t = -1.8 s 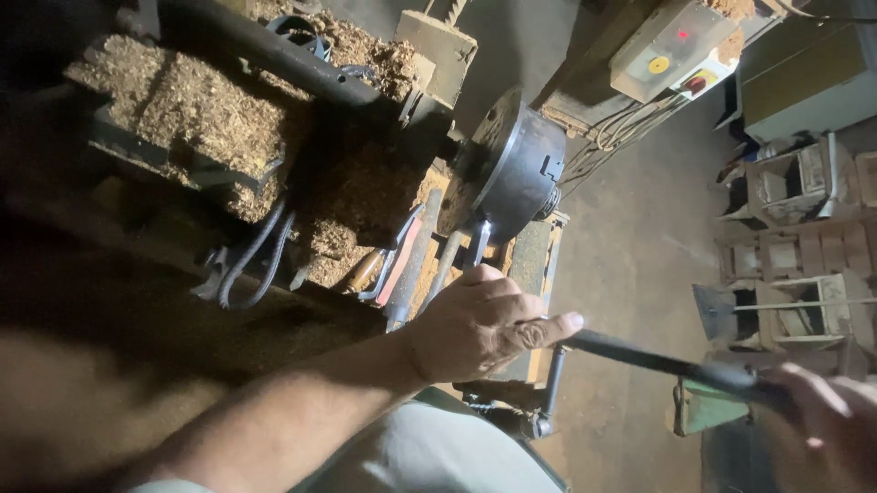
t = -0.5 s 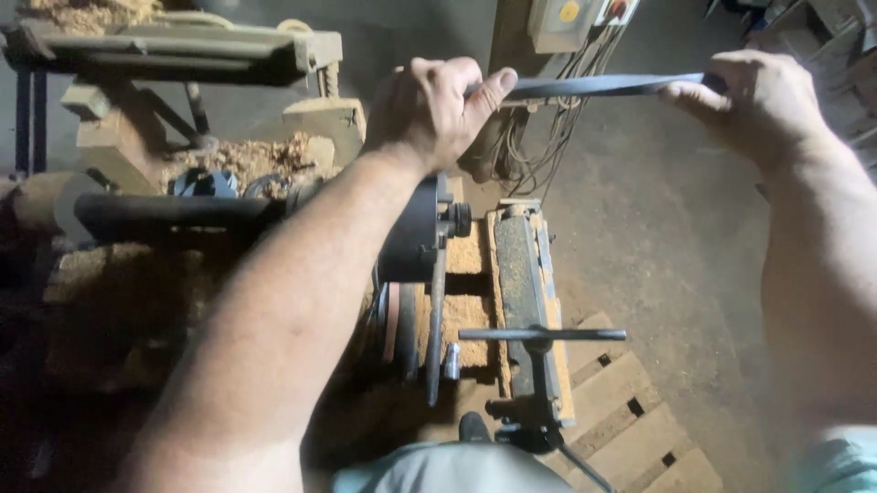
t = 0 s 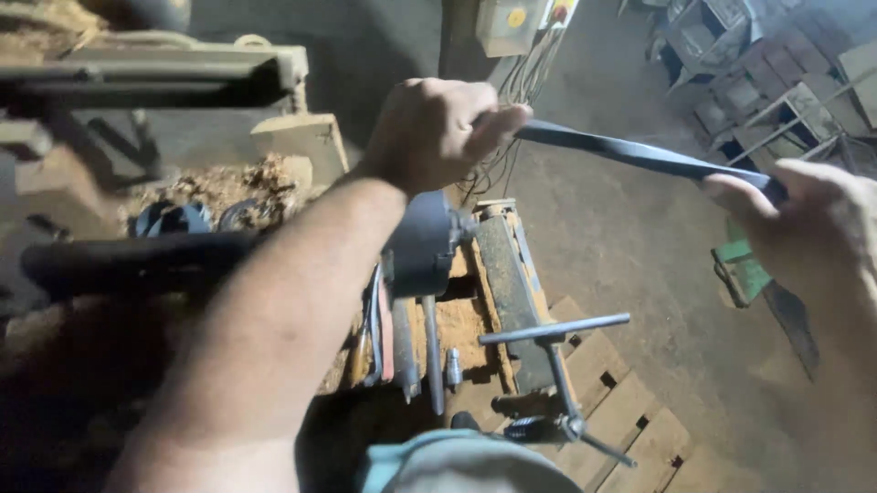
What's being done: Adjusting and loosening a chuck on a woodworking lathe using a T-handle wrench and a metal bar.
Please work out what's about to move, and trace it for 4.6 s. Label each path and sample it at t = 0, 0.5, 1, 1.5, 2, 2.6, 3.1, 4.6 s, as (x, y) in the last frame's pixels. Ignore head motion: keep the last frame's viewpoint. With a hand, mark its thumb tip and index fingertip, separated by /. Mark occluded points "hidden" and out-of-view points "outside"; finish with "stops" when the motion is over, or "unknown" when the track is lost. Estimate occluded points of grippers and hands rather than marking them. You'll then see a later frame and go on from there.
long bent metal bar wrench: (617, 149) (611, 172) (587, 229) (609, 266) (573, 357) (609, 201) (558, 170) (589, 329)
round black lathe chuck: (422, 242) (431, 247) (440, 258) (430, 263) (404, 212) (424, 217) (442, 174) (410, 203)
left hand: (519, 113)/(476, 139) (513, 124)/(474, 161) (476, 175)/(454, 195) (504, 199)/(471, 225) (533, 305)/(504, 284) (496, 198)/(457, 141) (396, 191)/(337, 133) (505, 236)/(472, 253)
right hand: (710, 177)/(771, 217) (725, 205)/(743, 238) (736, 300)/(773, 363) (739, 342)/(754, 362) (664, 432)/(668, 430) (726, 259)/(782, 286) (730, 294)/(750, 337) (693, 436)/(704, 473)

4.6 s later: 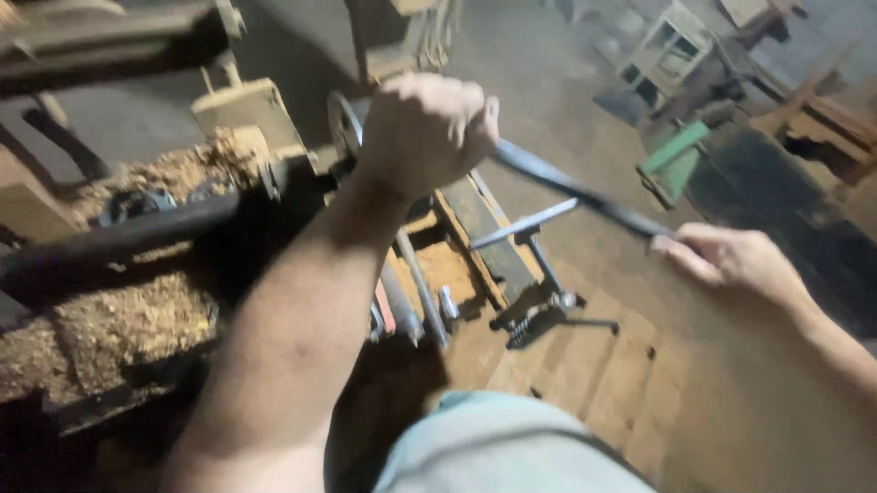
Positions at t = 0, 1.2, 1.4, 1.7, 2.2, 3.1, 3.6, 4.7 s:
long bent metal bar wrench: (562, 182) (532, 233) (524, 238) (525, 240) (523, 250) (575, 233) (559, 377) (415, 256)
round black lathe chuck: (377, 144) (397, 138) stops
left hand: (481, 109)/(456, 137) (511, 99)/(494, 118) (499, 106)/(484, 126) (497, 118)/(483, 130) (502, 123)/(488, 141) (559, 128)/(551, 161) (512, 462)/outside (420, 273)/(410, 280)
right hand: (657, 250)/(672, 276) (609, 317)/(619, 308) (607, 317)/(610, 319) (612, 326)/(619, 319) (609, 340)/(616, 333) (655, 297)/(646, 295) (632, 294)/(605, 277) (527, 203)/(521, 194)

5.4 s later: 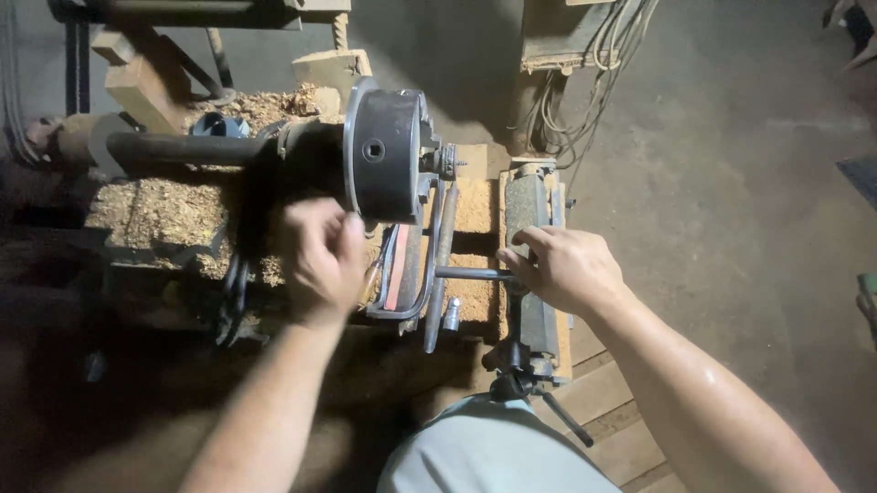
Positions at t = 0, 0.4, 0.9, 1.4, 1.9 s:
round black lathe chuck: (386, 153) (389, 158) (378, 178) stops
left hand: (346, 212)/(340, 214) (366, 145)/(354, 164) (398, 319)/(390, 329) (376, 461)/(371, 466) (315, 489)/(315, 491)
right hand: (509, 259)/(519, 246) (510, 258)/(522, 249) (504, 259)/(516, 252) (501, 255)/(515, 256) (507, 257)/(531, 283)

